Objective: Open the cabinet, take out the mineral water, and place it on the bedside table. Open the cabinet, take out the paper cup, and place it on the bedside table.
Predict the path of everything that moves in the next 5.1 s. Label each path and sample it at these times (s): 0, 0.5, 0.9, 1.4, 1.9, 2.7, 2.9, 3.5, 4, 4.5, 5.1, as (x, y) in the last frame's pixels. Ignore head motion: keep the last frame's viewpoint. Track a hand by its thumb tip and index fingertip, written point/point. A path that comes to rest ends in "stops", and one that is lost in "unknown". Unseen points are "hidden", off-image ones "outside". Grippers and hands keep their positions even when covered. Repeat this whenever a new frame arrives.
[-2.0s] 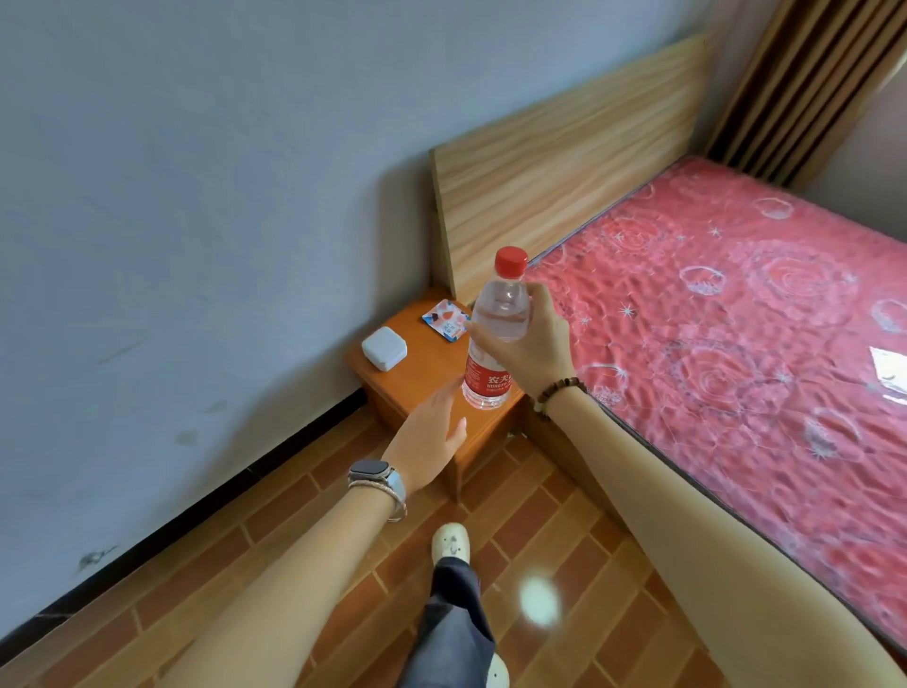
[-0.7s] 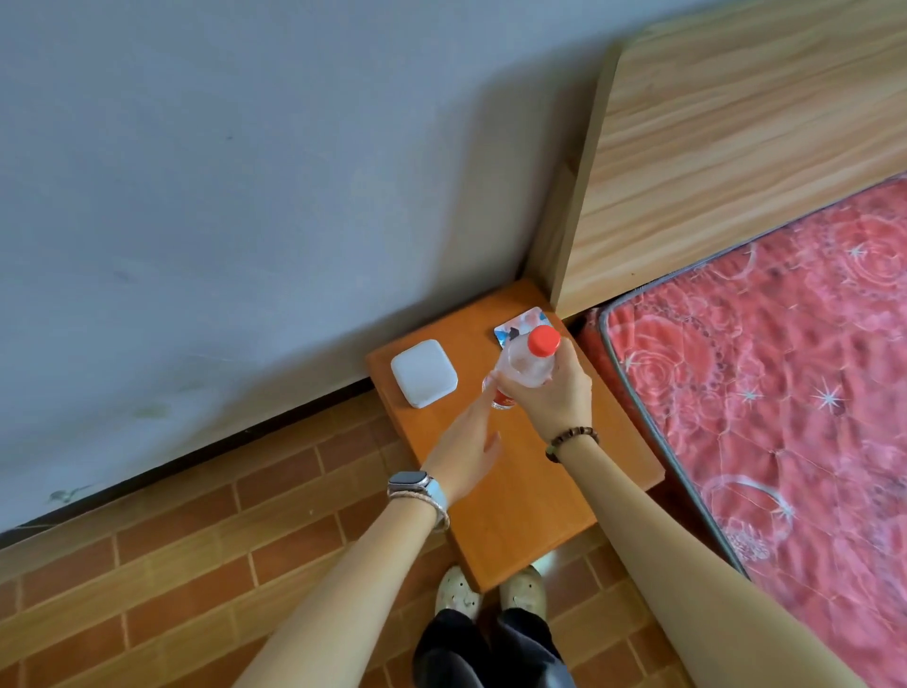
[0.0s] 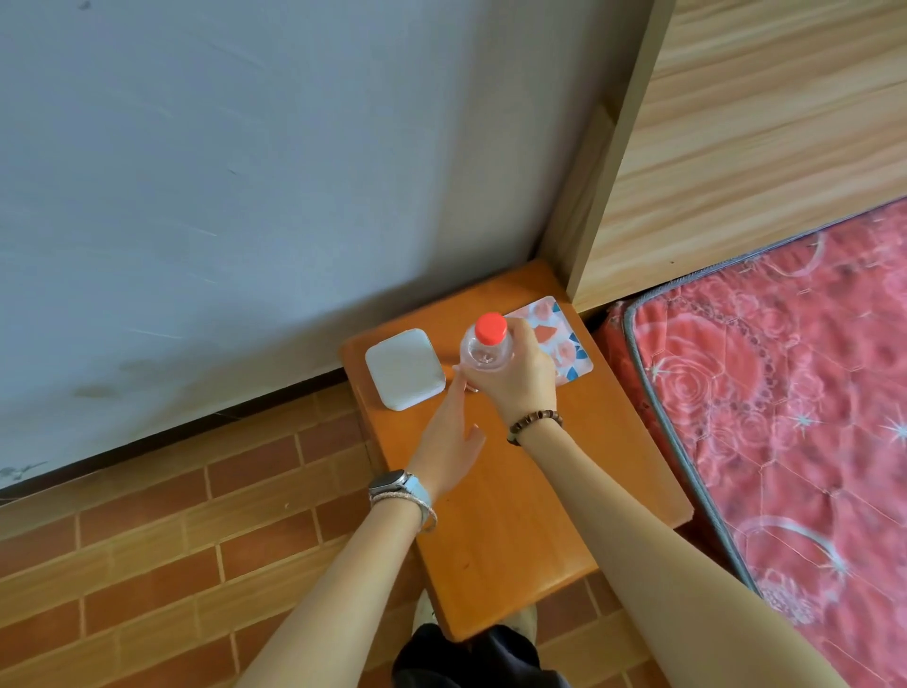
clear water bottle with red cap: (485, 355) (474, 328) (473, 326) (472, 331) (472, 331) (472, 331) (472, 331) hidden hidden hidden hidden
left hand: (478, 424)/(476, 365) (479, 390)/(463, 337) (472, 386)/(461, 338) (451, 411)/(449, 363) (477, 540)/(485, 477) (651, 633)/(693, 596) outside unknown
right hand: (458, 360)/(496, 323) (447, 330)/(487, 300) (445, 327)/(490, 300) (548, 382)/(556, 359) (696, 531)/(675, 496) outside unknown

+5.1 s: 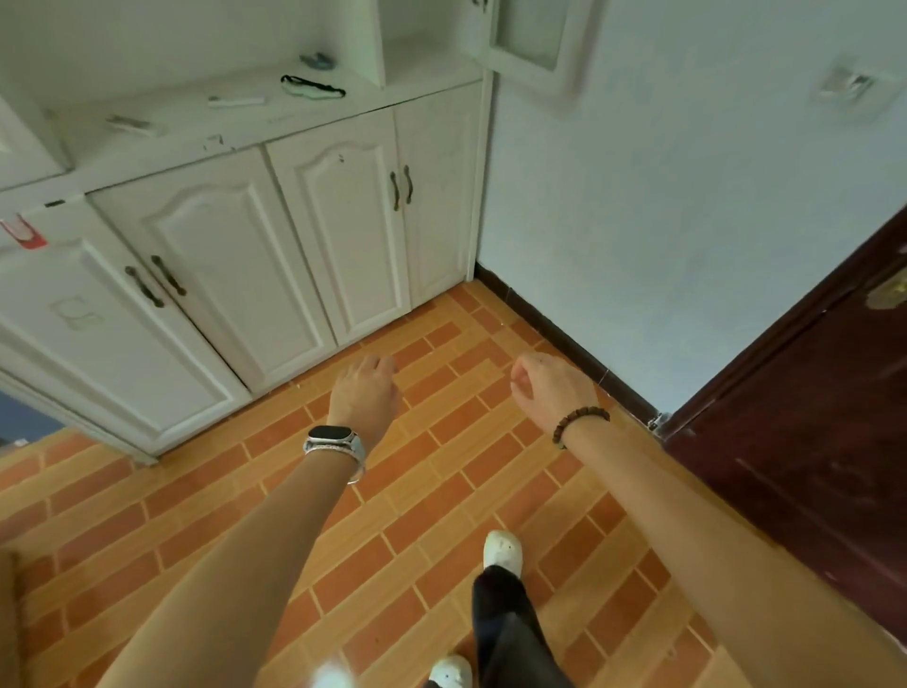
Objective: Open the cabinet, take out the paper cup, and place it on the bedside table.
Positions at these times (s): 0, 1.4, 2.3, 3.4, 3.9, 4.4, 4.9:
left hand: (390, 378)/(395, 366) (438, 167)/(440, 163) (418, 31)/(424, 24) outside outside outside outside
right hand: (511, 380)/(513, 376) (518, 156)/(516, 157) (478, 12)/(475, 12) outside outside outside outside

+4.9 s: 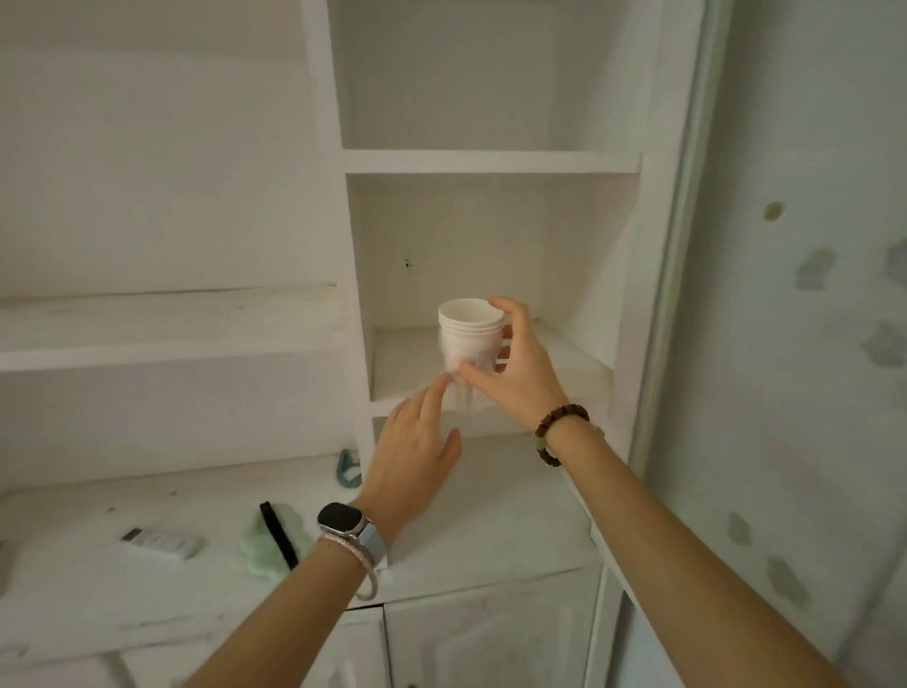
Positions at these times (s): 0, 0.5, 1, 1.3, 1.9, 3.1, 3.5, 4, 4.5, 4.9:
stack of white paper cups: (471, 349) (263, 580) hidden hidden hidden hidden hidden hidden hidden hidden
left hand: (455, 430)/(448, 372) outside/(211, 663) unknown
right hand: (453, 364)/(487, 303) (209, 670)/(264, 526) unknown

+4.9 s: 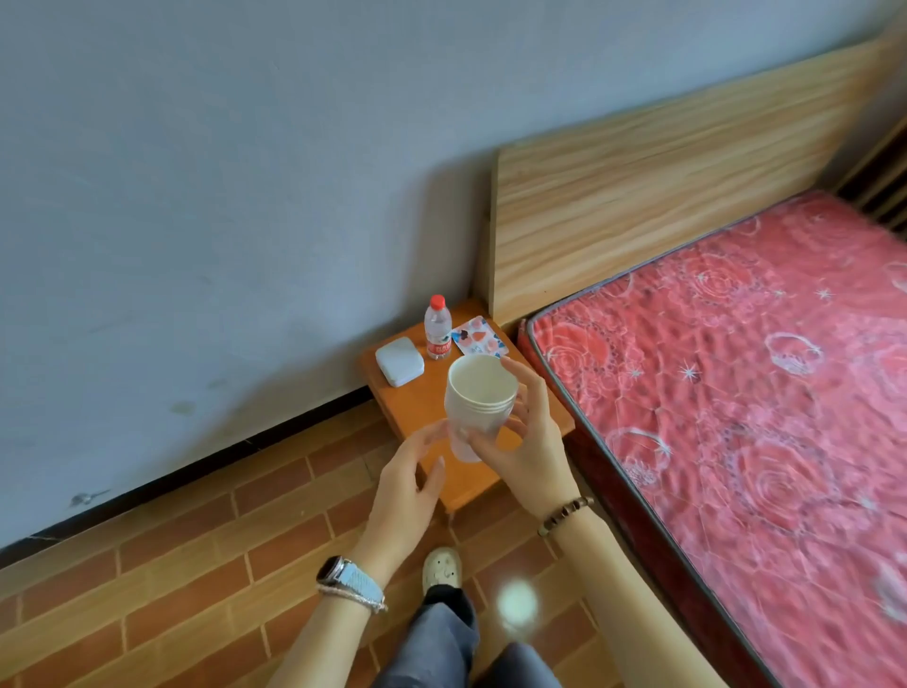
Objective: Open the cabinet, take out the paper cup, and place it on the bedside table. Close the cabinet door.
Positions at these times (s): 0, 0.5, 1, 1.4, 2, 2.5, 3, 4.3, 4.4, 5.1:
stack of white paper cups: (478, 404) (464, 342) (455, 375) (448, 382) (441, 370) (441, 370) (441, 370) (441, 370) (441, 370) hidden
left hand: (444, 454)/(450, 421) (444, 376)/(445, 349) (447, 400)/(442, 376) (442, 406)/(438, 383) (432, 396)/(428, 375) (412, 389)/(414, 375) (423, 405)/(425, 388) (576, 623)/(602, 629) outside outside
right hand: (461, 430)/(501, 361) (454, 359)/(476, 322) (451, 390)/(463, 360) (447, 395)/(455, 369) (453, 387)/(458, 364) (492, 367)/(488, 362) (541, 383)/(535, 375) outside outside unknown

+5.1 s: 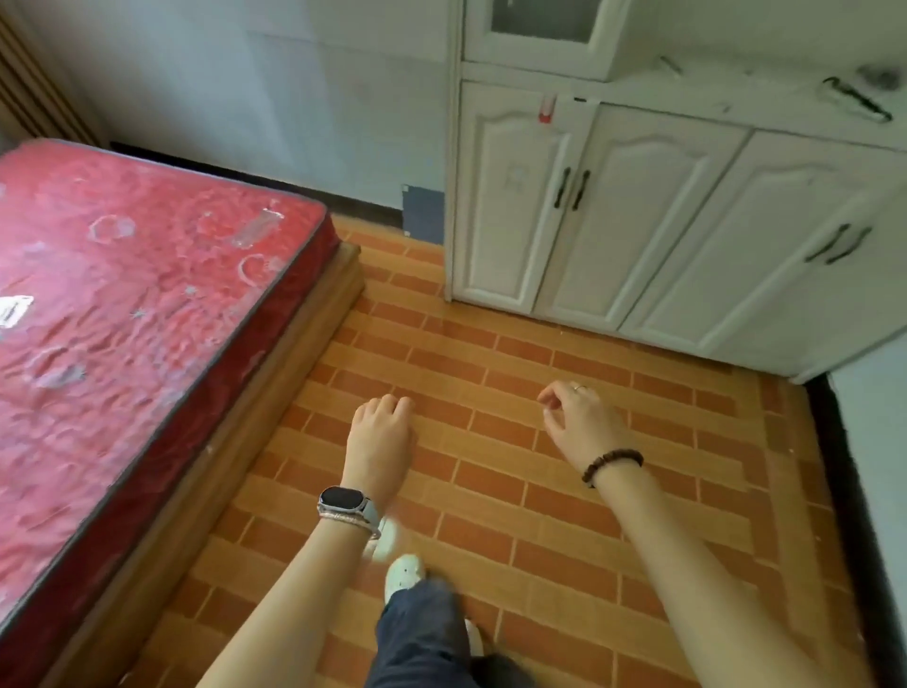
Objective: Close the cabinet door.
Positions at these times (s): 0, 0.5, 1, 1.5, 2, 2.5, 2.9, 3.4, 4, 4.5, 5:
left hand: (394, 438)/(403, 426) (551, 369)/(564, 361) (676, 356)/(688, 354) (838, 378)/(849, 377) (897, 332)/(903, 330) outside outside outside outside outside outside
right hand: (548, 405)/(540, 399) (707, 408)/(700, 399) (834, 452)/(838, 443) outside outside outside outside outside outside outside outside

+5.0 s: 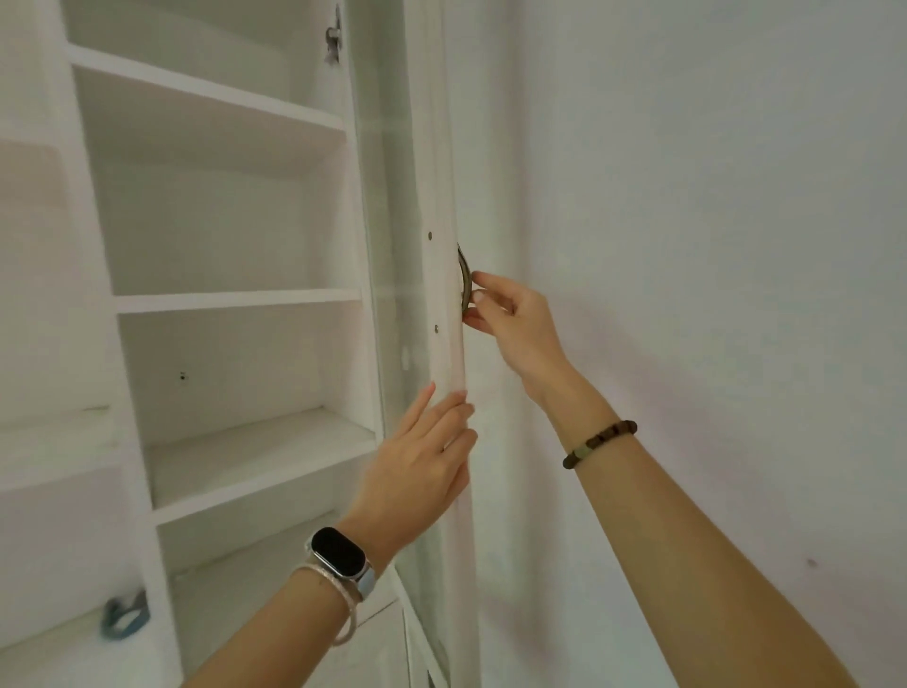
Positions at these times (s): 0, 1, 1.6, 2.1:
white cabinet door with glass panel: (411, 305) (268, 296) stops
left hand: (459, 446)/(464, 441) (131, 471)/(152, 430) (106, 466)/(128, 413) (119, 463)/(124, 407)
right hand: (479, 298)/(474, 280) (153, 310)/(166, 295) (124, 314)/(132, 302) (122, 312)/(130, 302)

